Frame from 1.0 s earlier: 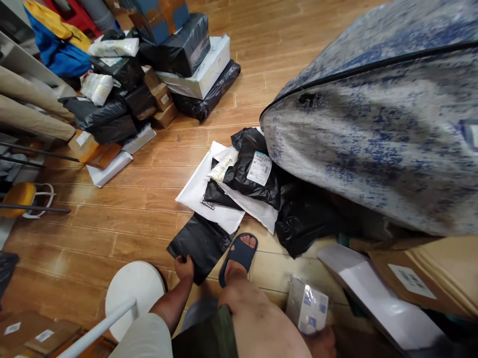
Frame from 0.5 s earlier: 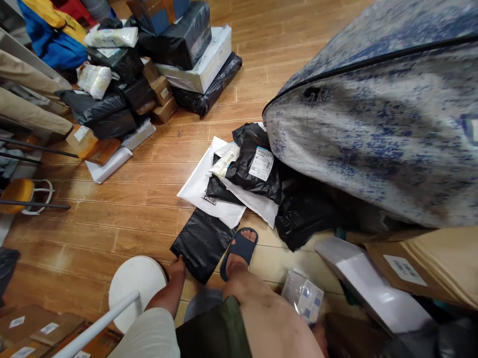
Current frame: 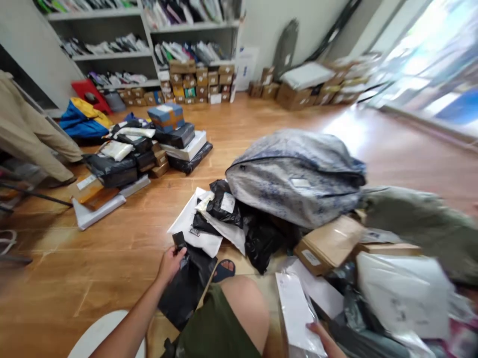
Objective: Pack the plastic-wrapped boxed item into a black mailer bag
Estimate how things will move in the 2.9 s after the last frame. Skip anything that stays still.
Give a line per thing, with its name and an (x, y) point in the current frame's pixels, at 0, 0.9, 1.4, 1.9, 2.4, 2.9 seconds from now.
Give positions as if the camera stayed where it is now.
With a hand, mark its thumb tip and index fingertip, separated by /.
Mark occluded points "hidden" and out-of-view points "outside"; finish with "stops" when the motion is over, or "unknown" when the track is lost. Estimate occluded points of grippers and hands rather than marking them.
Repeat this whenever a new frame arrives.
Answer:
black mailer bag: (184, 281) outside outside outside outside outside
plastic-wrapped white and blue box: (297, 313) hidden hidden hidden outside outside
left hand: (186, 247)/(187, 249) outside outside outside outside outside

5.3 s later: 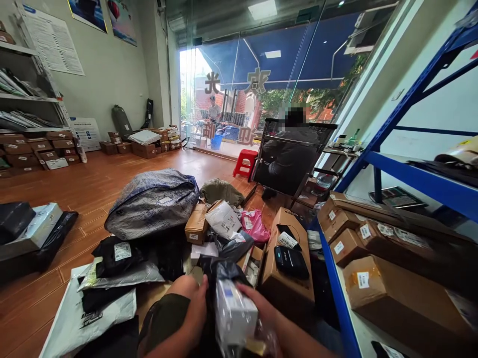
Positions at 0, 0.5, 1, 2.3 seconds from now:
black mailer bag: hidden (202, 264) (209, 308) (201, 302)
plastic-wrapped white and blue box: hidden (202, 253) (204, 282) hidden

